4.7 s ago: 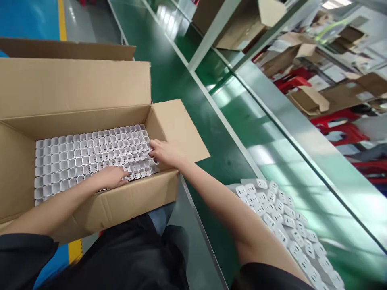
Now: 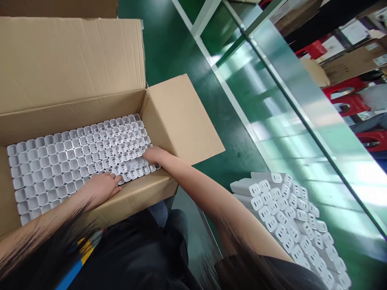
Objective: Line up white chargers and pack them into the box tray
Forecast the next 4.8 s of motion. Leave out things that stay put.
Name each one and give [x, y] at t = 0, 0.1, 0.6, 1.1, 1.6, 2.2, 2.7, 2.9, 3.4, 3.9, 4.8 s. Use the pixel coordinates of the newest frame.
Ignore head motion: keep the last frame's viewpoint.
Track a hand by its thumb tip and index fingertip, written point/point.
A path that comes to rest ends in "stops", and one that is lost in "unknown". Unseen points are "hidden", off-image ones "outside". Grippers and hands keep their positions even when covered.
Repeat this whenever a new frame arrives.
white charger shell: hidden hidden [110, 170] [122, 160] [133, 163] [132, 164] hidden hidden hidden hidden hidden
left hand: [119, 186]/[119, 182] [120, 185]/[120, 180] [105, 143]/[112, 144] [115, 150]/[115, 143] [117, 157]/[111, 140] [120, 162]/[119, 145] [121, 163]/[121, 147] stops
right hand: [152, 162]/[148, 162] [154, 162]/[149, 162] [108, 179]/[106, 169] [127, 168]/[118, 153] [138, 167]/[134, 157] [137, 172]/[130, 161] [136, 165]/[132, 163] [138, 167]/[131, 168] [146, 158]/[135, 156] [288, 248]/[304, 232] [284, 258]/[284, 239]

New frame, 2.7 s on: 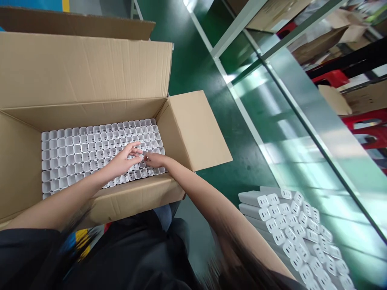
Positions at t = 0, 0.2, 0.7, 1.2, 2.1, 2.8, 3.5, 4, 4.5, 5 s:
right hand: [149, 164]/[145, 162] [151, 166]/[143, 167] [163, 156]/[153, 153] [296, 262]/[314, 248] [292, 268]/[293, 250] [285, 265]/[276, 245] [294, 263]/[301, 240] [285, 229]/[276, 210] [266, 221]/[280, 210] [269, 240]/[285, 224]

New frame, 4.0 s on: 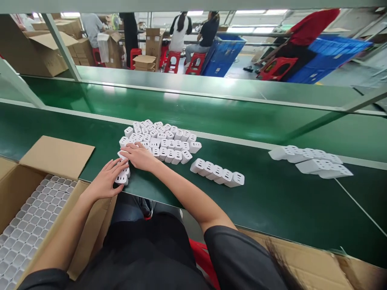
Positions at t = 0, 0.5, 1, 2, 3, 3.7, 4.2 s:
left hand: [121, 183]/[129, 165] [128, 180]/[122, 160] [124, 182]/[118, 158] [130, 170]/[124, 159] [127, 173]/[125, 161] [136, 170]/[132, 156] [135, 166]/[133, 155]
right hand: [130, 157]/[121, 154] [129, 161]/[122, 152] [134, 168]/[126, 156] [133, 158]/[132, 149] [138, 162]/[133, 159] [154, 161]/[149, 153] [148, 163]/[145, 152]

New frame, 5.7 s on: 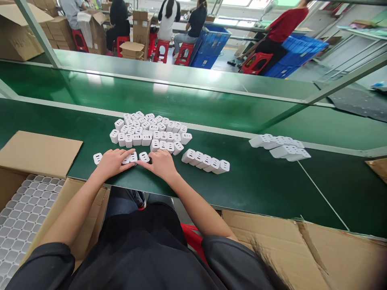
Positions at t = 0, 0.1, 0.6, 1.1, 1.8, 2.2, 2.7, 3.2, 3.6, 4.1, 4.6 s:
left hand: [134, 163]/[133, 150] [134, 163]/[133, 149] [144, 162]/[146, 152] [149, 166]/[160, 158] [158, 163]/[160, 150] [156, 163]/[159, 151] [171, 164]/[166, 155] [168, 167]/[169, 149] [171, 163]/[171, 150] [169, 161]/[170, 149] [173, 164]/[173, 148]
right hand: [139, 160]/[152, 161] [143, 155]/[153, 155] [154, 160]/[152, 158] [164, 157]/[159, 152] [169, 154]/[168, 150] [176, 159]/[165, 155] [178, 159]/[175, 153] [195, 159]/[194, 147] [189, 161]/[188, 152] [187, 160]/[180, 148] [190, 162]/[180, 149]

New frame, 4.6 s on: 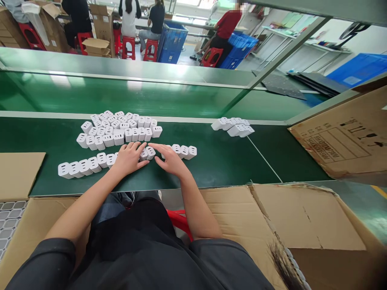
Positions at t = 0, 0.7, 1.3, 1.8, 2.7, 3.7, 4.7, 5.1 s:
white charger: [183, 151] [183, 151] [183, 151] [179, 152] [172, 152] [170, 156] [171, 160] [171, 160]
white charger: [192, 152] [192, 152] [192, 152] [192, 152] [192, 152] [179, 156] [181, 158] [182, 158]
left hand: [147, 159]/[145, 144] [148, 157]/[147, 146] [152, 159]/[151, 144] [158, 157]/[158, 147] [165, 157]/[166, 146] [174, 161]/[169, 151] [155, 158]/[158, 138] [143, 157]/[142, 142]
right hand: [161, 155]/[150, 143] [167, 153]/[159, 144] [168, 156]/[161, 143] [172, 157]/[166, 150] [183, 158]/[174, 147] [178, 161]/[180, 146] [175, 164]/[183, 144] [173, 165]/[180, 145]

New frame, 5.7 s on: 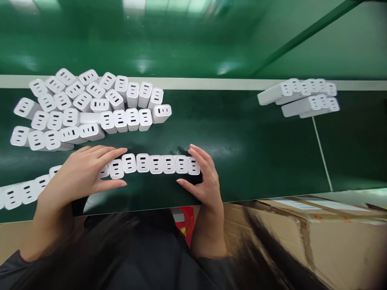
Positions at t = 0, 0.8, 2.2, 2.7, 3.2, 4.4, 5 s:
white charger: [84, 185] [84, 185] [84, 185] [84, 185] [84, 185] [97, 166] [192, 132]
white charger: [129, 163] [129, 163] [128, 158] [198, 127] [195, 134] [195, 134] hidden
white charger: [156, 164] [181, 132] [196, 145] [196, 145] [196, 145] [196, 145] hidden
white charger: [169, 164] [189, 141] [207, 150] [207, 150] [207, 150] [207, 150] hidden
white charger: [193, 165] [175, 173] stops
left hand: [124, 179]/[125, 150] [125, 179]/[125, 150] [109, 159]/[116, 151] [99, 158]/[108, 146] [38, 196]/[42, 169] [67, 192]/[63, 167] [30, 216]/outside
right hand: [177, 176]/[190, 149] [179, 144]/[182, 121] [135, 164]/[136, 146] [195, 126]/[204, 111] [194, 131]/[213, 102] [108, 174]/[102, 151] [189, 134]/[200, 115]

